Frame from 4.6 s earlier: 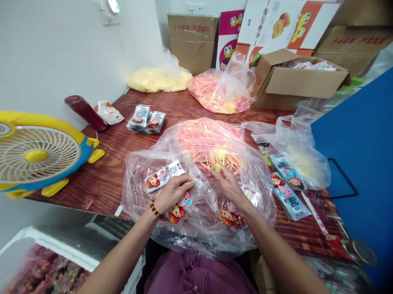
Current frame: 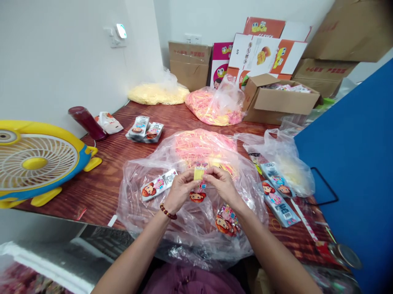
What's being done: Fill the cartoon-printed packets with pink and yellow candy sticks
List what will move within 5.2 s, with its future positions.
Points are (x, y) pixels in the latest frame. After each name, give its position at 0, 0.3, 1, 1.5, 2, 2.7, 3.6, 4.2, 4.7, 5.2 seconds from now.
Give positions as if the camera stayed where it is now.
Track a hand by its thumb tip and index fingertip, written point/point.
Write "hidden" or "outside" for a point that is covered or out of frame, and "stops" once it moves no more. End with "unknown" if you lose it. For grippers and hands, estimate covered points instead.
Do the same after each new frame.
cartoon-printed packet: (198, 188) (202, 192) (202, 189) (204, 189) (205, 191) (207, 192) (195, 189) (198, 196) stops
bunch of pink and yellow candy sticks: (198, 175) (202, 177) (203, 175) (204, 175) (205, 176) (206, 178) (195, 179) (199, 184) (202, 185) (202, 185)
single yellow candy stick: hidden hidden hidden hidden hidden hidden hidden (212, 164) (212, 165) (203, 180)
left hand: (205, 182)/(205, 176) (207, 184)/(206, 180) (208, 182)/(206, 178) (209, 183)/(206, 179) (211, 185)/(208, 183) (212, 185)/(208, 186) (197, 185)/(196, 181) (203, 192)/(202, 187) (205, 192)/(205, 187) (206, 192)/(206, 187)
right hand: (204, 176)/(205, 178) (208, 170)/(207, 170) (209, 178)/(209, 179) (208, 176)/(211, 180) (206, 177)/(208, 179) (204, 178)/(205, 177) (218, 180)/(215, 181) (214, 162)/(215, 155) (216, 162)/(217, 158) (208, 175)/(205, 180)

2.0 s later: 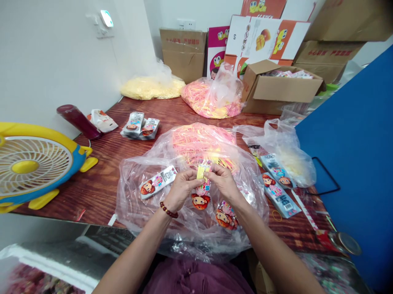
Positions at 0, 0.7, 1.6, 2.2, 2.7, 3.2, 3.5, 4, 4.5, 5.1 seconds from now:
cartoon-printed packet: (201, 189) (205, 188) (192, 187) (195, 195) (197, 195) (197, 195) (202, 193) (236, 209) (245, 205) (234, 208)
bunch of pink and yellow candy sticks: (203, 172) (204, 173) (192, 175) (197, 181) (199, 182) (200, 181) (203, 181) (237, 198) (242, 195) (237, 197)
single yellow candy stick: hidden hidden hidden (209, 160) (209, 161) (201, 176) hidden hidden hidden hidden
left hand: (209, 181)/(206, 179) (210, 181)/(207, 182) (195, 181)/(194, 177) (201, 188)/(200, 183) (203, 189)/(203, 183) (204, 188)/(204, 183) (207, 188)/(205, 186) (231, 205)/(233, 191) (239, 206)/(239, 190) (193, 153)/(189, 144)
right hand: (203, 173)/(206, 175) (201, 174)/(203, 173) (217, 175)/(214, 176) (211, 157)/(211, 150) (213, 157)/(214, 153) (205, 171)/(203, 176) (213, 174)/(207, 170) (241, 193)/(243, 199) (249, 184)/(247, 182) (224, 149)/(220, 146)

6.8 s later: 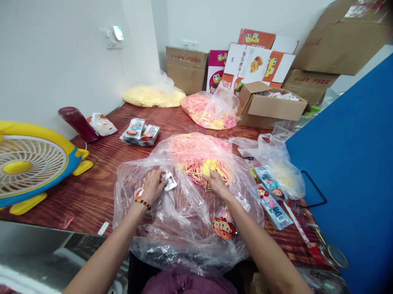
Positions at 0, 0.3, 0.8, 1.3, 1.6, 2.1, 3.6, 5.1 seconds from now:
cartoon-printed packet: (160, 184) (160, 185) (164, 183) (168, 202) (182, 208) (184, 211) (197, 195) (227, 226)
bunch of pink and yellow candy sticks: (208, 171) (205, 182) (206, 184) (205, 189) (207, 175) (212, 169) (201, 185) hidden
left hand: (166, 181)/(165, 176) (164, 177)/(166, 178) (163, 177)/(164, 177) (175, 178)/(174, 178) (193, 186)/(188, 189) (195, 189)/(191, 198) (198, 179)/(201, 176) (180, 194)/(182, 187)
right hand: (203, 175)/(204, 178) (201, 185)/(200, 187) (202, 186)/(200, 190) (202, 188)/(200, 189) (202, 178)/(199, 180) (206, 174)/(205, 177) (210, 181)/(208, 183) (201, 174)/(206, 169)

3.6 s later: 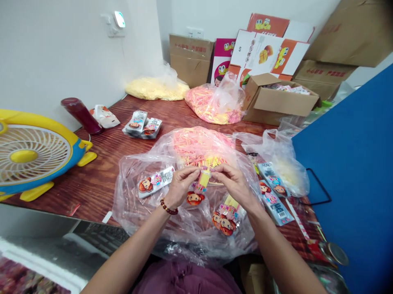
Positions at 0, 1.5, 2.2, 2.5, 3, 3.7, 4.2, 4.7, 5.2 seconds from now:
cartoon-printed packet: (198, 189) (229, 222) stops
cartoon-printed packet: (155, 182) (155, 182) (155, 182) (163, 178) (167, 178) (164, 178) (160, 180) (172, 194) (185, 203)
bunch of pink and yellow candy sticks: (203, 179) hidden (231, 205) stops
bunch of pink and yellow candy sticks: hidden hidden hidden (216, 172) (210, 180) (214, 170) (217, 166) (216, 172) (215, 180)
left hand: (200, 173)/(203, 171) (182, 188)/(184, 181) (167, 176)/(166, 170) (166, 173)/(167, 171) (164, 171)/(165, 172) (163, 169)/(164, 169) (168, 174)/(169, 173) (173, 174)/(173, 173) (188, 180)/(186, 182)
right hand: (212, 175)/(210, 178) (203, 169)/(208, 165) (211, 167)/(210, 166) (213, 175)/(213, 177) (206, 182)/(206, 183) (214, 173)/(213, 174) (209, 167)/(209, 168) unknown

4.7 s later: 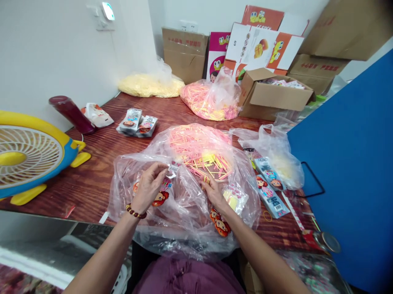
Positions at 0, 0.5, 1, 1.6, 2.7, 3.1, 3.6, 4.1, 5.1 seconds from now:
cartoon-printed packet: (163, 190) (172, 201) (177, 203) (181, 203) (188, 197) (192, 180) (199, 177) (226, 210) (227, 219)
bunch of pink and yellow candy sticks: (213, 168) (212, 176) (202, 172) (200, 173) (207, 169) (196, 174) (200, 172) (230, 200) (227, 203)
left hand: (170, 172)/(170, 170) (185, 177)/(182, 179) (193, 182)/(188, 185) (194, 183)/(190, 191) (197, 175)/(198, 179) (192, 169)/(196, 167) (195, 169)/(199, 167) (214, 200)/(219, 198) (170, 183)/(171, 178)

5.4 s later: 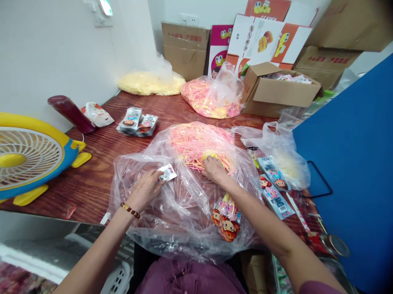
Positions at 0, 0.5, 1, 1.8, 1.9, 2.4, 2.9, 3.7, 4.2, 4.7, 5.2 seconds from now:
cartoon-printed packet: (158, 178) (158, 178) (159, 178) (152, 195) (161, 205) (177, 215) (182, 215) (186, 210) (182, 206) (185, 190) (215, 206)
bunch of pink and yellow candy sticks: hidden (210, 157) (211, 165) (209, 171) (209, 171) (199, 169) (199, 172) (214, 163) (206, 170) (198, 176) (218, 187)
left hand: (164, 180)/(164, 175) (162, 179)/(161, 171) (161, 174)/(156, 169) (161, 170)/(162, 170) (172, 173)/(171, 174) (193, 181)/(187, 187) (194, 183)/(189, 190) (194, 179)/(193, 187) (197, 175)/(199, 178) (193, 171)/(198, 171) (202, 177)/(204, 168)
right hand: (204, 170)/(205, 164) (207, 168)/(205, 165) (206, 167)/(204, 169) (204, 168)/(203, 169) (204, 168)/(202, 167) (198, 175)/(199, 178) (198, 178)/(196, 181) (213, 158)/(209, 158) (203, 167)/(198, 158) (208, 173)/(205, 172) (230, 182)/(233, 185)

